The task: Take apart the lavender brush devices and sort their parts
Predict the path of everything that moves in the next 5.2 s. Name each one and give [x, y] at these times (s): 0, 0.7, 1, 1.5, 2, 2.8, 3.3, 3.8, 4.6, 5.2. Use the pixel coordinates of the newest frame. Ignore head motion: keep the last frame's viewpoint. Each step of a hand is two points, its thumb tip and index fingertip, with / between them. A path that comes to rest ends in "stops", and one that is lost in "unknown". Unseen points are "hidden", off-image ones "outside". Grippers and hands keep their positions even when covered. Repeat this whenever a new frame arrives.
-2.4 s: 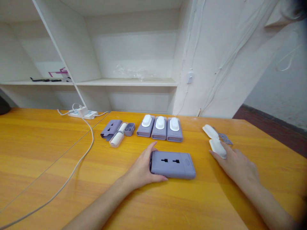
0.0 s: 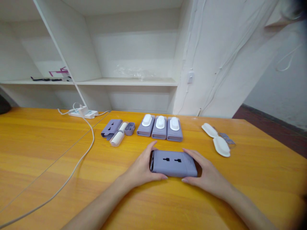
lavender housing with two keyhole slots: [170, 164] [172, 162] [168, 150] [173, 146] [171, 136] [170, 138] [171, 137] [171, 137] [172, 137] [175, 134]
lavender end cap tray: [191, 165] [194, 170] [174, 175] [176, 168] [176, 154] [176, 157] [176, 155] [177, 156] [176, 157] [173, 153]
left hand: [165, 180]/[157, 142] [164, 170]/[154, 141] [166, 161]/[165, 151] [167, 154]/[166, 150] [171, 141]/[172, 143] [169, 141]/[170, 145] [170, 141]/[170, 144] [170, 141]/[169, 144] [174, 153]/[169, 143] [173, 152]/[164, 141]
right hand: [185, 178]/[183, 151] [192, 166]/[181, 156] [176, 174]/[168, 166] [177, 166]/[169, 160] [173, 152]/[174, 153] [174, 154]/[176, 156] [173, 153]/[176, 155] [175, 154]/[176, 154] [177, 156]/[171, 151] [178, 151]/[172, 150]

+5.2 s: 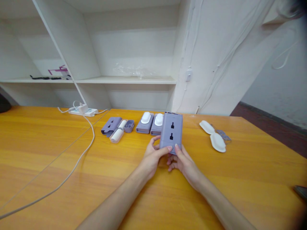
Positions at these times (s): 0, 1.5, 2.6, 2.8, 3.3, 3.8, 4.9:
lavender housing with two keyhole slots: [172, 130] [185, 141] [186, 139] [185, 140] [181, 142] stops
lavender end cap tray: [170, 148] [169, 151] [176, 156] [177, 158] [177, 162] stops
left hand: [170, 147]/[162, 137] [174, 148]/[169, 137] [180, 154]/[177, 147] [181, 155]/[174, 148] [181, 162]/[174, 150] [182, 160]/[176, 151] [181, 157]/[178, 152]
right hand: [175, 146]/[169, 146] [181, 141]/[178, 138] [183, 140]/[180, 138] [183, 140]/[179, 138] [180, 143]/[176, 141] [181, 142]/[179, 141] [181, 139]/[178, 142]

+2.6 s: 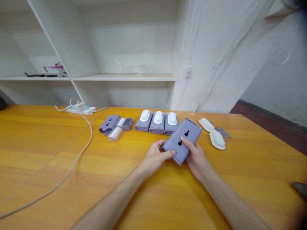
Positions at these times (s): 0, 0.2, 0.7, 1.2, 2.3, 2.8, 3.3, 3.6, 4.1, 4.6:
lavender housing with two keyhole slots: [185, 137] [184, 137] [180, 140] [182, 140] [180, 140] [181, 141] [189, 148] [188, 149] [185, 146] [188, 150]
lavender end cap tray: [175, 154] [176, 156] [176, 161] [177, 160] [178, 159] [179, 161] [179, 168] [177, 167] stops
left hand: [179, 152]/[176, 145] [180, 153]/[173, 147] [180, 161]/[173, 149] [181, 158]/[175, 149] [180, 155]/[177, 150] [182, 156]/[177, 151] [183, 169]/[178, 156] [182, 168]/[178, 156] [180, 166]/[176, 154] [181, 168]/[178, 156]
right hand: [183, 138]/[179, 136] [182, 138]/[179, 136] [179, 141]/[175, 139] [181, 140]/[178, 139] [180, 137]/[177, 140] [181, 137]/[178, 140] [191, 135]/[192, 126] [190, 136]/[189, 133] [191, 137]/[191, 133] [192, 135]/[193, 134]

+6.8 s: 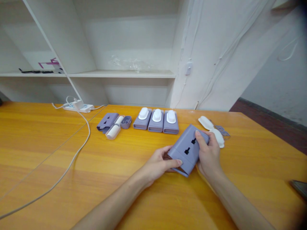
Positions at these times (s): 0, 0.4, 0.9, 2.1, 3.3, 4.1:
lavender housing with two keyhole slots: [190, 146] [189, 147] [186, 152] [194, 145] [173, 147] [171, 149]
lavender end cap tray: [179, 164] [180, 166] [184, 180] [182, 180] [154, 143] [158, 145]
long metal spring: hidden hidden hidden [186, 165] hidden [203, 140]
flat lavender pusher plate: hidden hidden hidden hidden [171, 118] [240, 133]
left hand: [185, 163]/[184, 150] [188, 163]/[183, 153] [190, 183]/[182, 156] [187, 183]/[185, 164] [158, 141]/[153, 131] [160, 146]/[161, 135]
right hand: [197, 132]/[199, 133] [195, 132]/[197, 133] [187, 134]/[189, 134] [199, 131]/[200, 133] [183, 139]/[184, 147] [207, 135]/[202, 138]

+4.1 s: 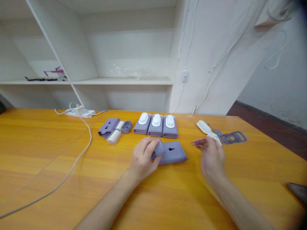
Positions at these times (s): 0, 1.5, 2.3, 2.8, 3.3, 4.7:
lavender housing with two keyhole slots: [172, 153] [172, 153] [172, 153] [108, 122] [92, 148] [97, 144]
lavender end cap tray: [157, 149] [122, 138] stops
long metal spring: [201, 144] [197, 151] [201, 139] [201, 139] [200, 137] [176, 152]
flat lavender pusher plate: [234, 137] [212, 128] [200, 125] [201, 126] [201, 125] [166, 154]
left hand: [159, 151]/[160, 140] [130, 142]/[132, 131] [173, 170]/[169, 144] [115, 128]/[103, 120] [96, 153]/[85, 147] [175, 159]/[173, 146]
right hand: [204, 139]/[200, 142] [196, 141]/[197, 146] [194, 141]/[195, 145] [195, 141]/[195, 144] [195, 141]/[195, 145] [184, 149]/[177, 146]

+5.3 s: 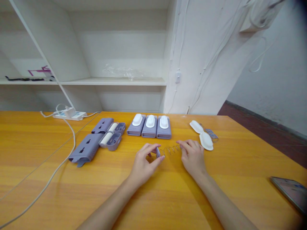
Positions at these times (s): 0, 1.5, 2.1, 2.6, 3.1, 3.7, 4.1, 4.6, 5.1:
long metal spring: [171, 150] [190, 143] [224, 145] [221, 149] [227, 154] [225, 155] [222, 159] stops
flat lavender pusher plate: [158, 152] [149, 158] [150, 159] [151, 159] [150, 159] [150, 159] [151, 158] [162, 169] [160, 165]
left hand: [163, 156]/[161, 146] [149, 153]/[150, 146] [150, 154]/[150, 149] [150, 154]/[150, 149] [151, 154]/[150, 150] [151, 155]/[150, 149] [160, 161]/[149, 150] [163, 176]/[166, 153] [156, 161]/[156, 157]
right hand: [183, 146]/[177, 142] [189, 140]/[188, 136] [223, 145]/[229, 144] [219, 143]/[224, 143] [225, 149]/[231, 147] [221, 148]/[228, 149] [220, 140]/[226, 142] [166, 168]/[159, 162] [164, 168]/[162, 167]

